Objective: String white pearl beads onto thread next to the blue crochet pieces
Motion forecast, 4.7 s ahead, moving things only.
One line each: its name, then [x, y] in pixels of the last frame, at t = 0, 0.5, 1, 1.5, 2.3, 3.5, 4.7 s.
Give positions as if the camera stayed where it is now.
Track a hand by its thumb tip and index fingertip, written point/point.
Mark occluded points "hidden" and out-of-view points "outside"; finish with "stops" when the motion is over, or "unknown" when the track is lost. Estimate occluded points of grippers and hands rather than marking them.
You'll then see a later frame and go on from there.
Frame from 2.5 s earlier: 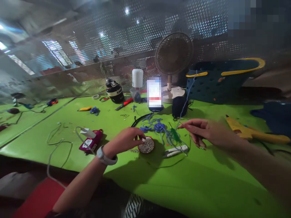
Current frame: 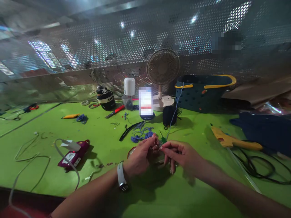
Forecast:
needle with dark green thread: [160, 149] [162, 140] stops
white pearl bead: [156, 142] [161, 138] [162, 139] hidden hidden [161, 139] [159, 138]
left hand: [157, 136]/[156, 142] [162, 135]/[163, 143] [164, 139]/[164, 144] [160, 138]/[164, 145] [162, 142]/[165, 144] [159, 138]/[162, 138] [158, 138]/[160, 137]
right hand: [161, 150]/[161, 153] [168, 143]/[162, 139] [166, 145]/[161, 141] [168, 145]/[163, 141] [168, 150]/[160, 143] [170, 147]/[163, 142] [169, 149]/[161, 143]

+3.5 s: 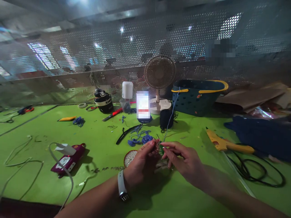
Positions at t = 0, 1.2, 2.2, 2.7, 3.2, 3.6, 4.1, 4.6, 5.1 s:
needle with dark green thread: [160, 145] [159, 145] [162, 149] [160, 147] [174, 150] [186, 157] [185, 156] [179, 159] [170, 162]
white pearl bead: [157, 142] [156, 141] [158, 145] [159, 146] hidden hidden hidden [167, 178] [162, 177]
left hand: [156, 141]/[159, 142] [154, 141]/[156, 141] [163, 149]/[164, 151] [163, 150]/[164, 153] [170, 158]/[171, 159] [170, 179]/[169, 179] [163, 180]/[166, 181] [141, 159]/[144, 159] [133, 155]/[136, 157]
right hand: [165, 151]/[159, 146] [164, 152]/[157, 147] [163, 153]/[155, 142] [162, 148]/[157, 142] [175, 132]/[175, 137] [190, 119]/[190, 125] [192, 117]/[193, 120] [182, 127]/[183, 127] [178, 136]/[175, 136]

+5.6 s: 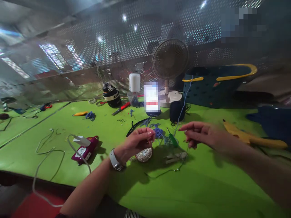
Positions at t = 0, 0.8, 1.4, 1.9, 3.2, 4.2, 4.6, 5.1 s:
needle with dark green thread: [183, 163] [170, 141] [171, 142] [170, 142] [170, 142] [175, 141] [187, 155] [207, 150]
white pearl bead: [154, 133] [165, 131] [166, 132] [165, 132] [165, 133] hidden hidden hidden
left hand: [156, 135]/[153, 137] [165, 130]/[166, 135] [166, 132]/[166, 136] [166, 132]/[166, 137] [166, 131]/[168, 139] [177, 146]/[178, 145] [181, 150]/[182, 152] [182, 176]/[182, 174]
right hand: [186, 132]/[181, 130] [172, 146]/[171, 147] [172, 145]/[172, 147] [171, 146]/[171, 148] [172, 146]/[171, 148] [174, 143]/[166, 134] [183, 135]/[180, 141] [224, 105]/[224, 113]

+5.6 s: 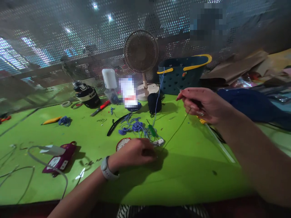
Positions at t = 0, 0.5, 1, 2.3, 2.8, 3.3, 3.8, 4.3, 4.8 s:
needle with dark green thread: [174, 134] [170, 137] [161, 146] [161, 145] [160, 143] [155, 145] [154, 146] [154, 143] [155, 146]
white thread snips: [157, 143] [155, 134] [153, 131] stops
green crochet leaf with stem: [152, 130] [153, 127] [152, 123] stops
left hand: [155, 159]/[156, 157] [151, 136]/[152, 137] [129, 139]/[131, 136] [127, 139]/[129, 139] [145, 125]/[144, 120] [143, 121]/[144, 120] [144, 122]/[143, 120] [147, 124]/[143, 116] [153, 131]/[144, 115]
right hand: [182, 92]/[178, 99] [175, 99]/[173, 105] [167, 105]/[168, 111] [163, 111]/[164, 116] [156, 119]/[158, 124] [148, 128]/[150, 134] [147, 129]/[149, 135] [148, 128]/[147, 128] [150, 129]/[144, 126]

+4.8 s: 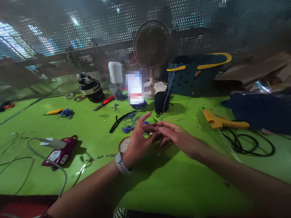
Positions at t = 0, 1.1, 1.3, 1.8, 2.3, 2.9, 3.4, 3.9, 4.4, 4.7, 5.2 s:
needle with dark green thread: [163, 150] [174, 136] [171, 138] [169, 142] [167, 145] [160, 149] stops
left hand: [161, 134]/[152, 115] [155, 150]/[162, 137] [133, 141]/[137, 139] [131, 146]/[131, 147] [150, 128]/[148, 130] [150, 123]/[151, 125] [151, 124]/[152, 126] [151, 125]/[151, 127] [150, 124]/[151, 126] [151, 125]/[151, 126] [152, 127]/[154, 127]
right hand: [157, 130]/[151, 126] [193, 94]/[191, 103] [192, 95]/[191, 104] [187, 99]/[185, 107] [169, 117]/[163, 119] [153, 134]/[150, 138] [155, 133]/[154, 140] [155, 134]/[152, 139] [155, 133]/[153, 140] [155, 133]/[153, 140] [154, 132]/[150, 135]

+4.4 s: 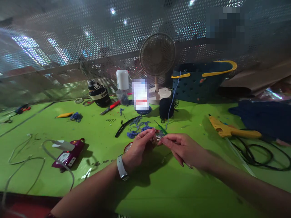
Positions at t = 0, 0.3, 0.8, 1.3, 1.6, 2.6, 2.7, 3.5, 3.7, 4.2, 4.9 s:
needle with dark green thread: [166, 156] [166, 156] [165, 157] [165, 157] [165, 157] [186, 140] [186, 141] [190, 137] [192, 134] [205, 144] [202, 135]
white pearl bead: [162, 162] [162, 161] [162, 162] [163, 162] [163, 162] hidden hidden hidden hidden [180, 170] [172, 160]
white pearl bead: [163, 160] [163, 160] [163, 160] [164, 160] [164, 160] hidden hidden hidden hidden [182, 169] [174, 158]
white pearl bead: [164, 158] [164, 158] [164, 158] [165, 158] [165, 158] hidden hidden hidden hidden [184, 168] [176, 157]
white pearl bead: [155, 131] [156, 131] [159, 132] hidden hidden hidden hidden hidden hidden [193, 157] [187, 148]
left hand: [155, 130]/[156, 132] [156, 131]/[156, 132] [157, 134]/[159, 133] [165, 142]/[166, 141] [164, 144]/[170, 142] [170, 157]/[171, 150] [166, 155]/[169, 146] [172, 157]/[164, 155] [166, 152]/[164, 155] [158, 163]/[152, 170] [155, 172]/[150, 179]
right hand: [160, 140]/[158, 146] [160, 140]/[158, 146] [159, 139]/[155, 141] [165, 143]/[162, 126] [160, 143]/[153, 129] [183, 112]/[184, 121] [182, 115]/[183, 124] [198, 105]/[196, 114] [204, 100]/[204, 110] [235, 82]/[234, 93] outside

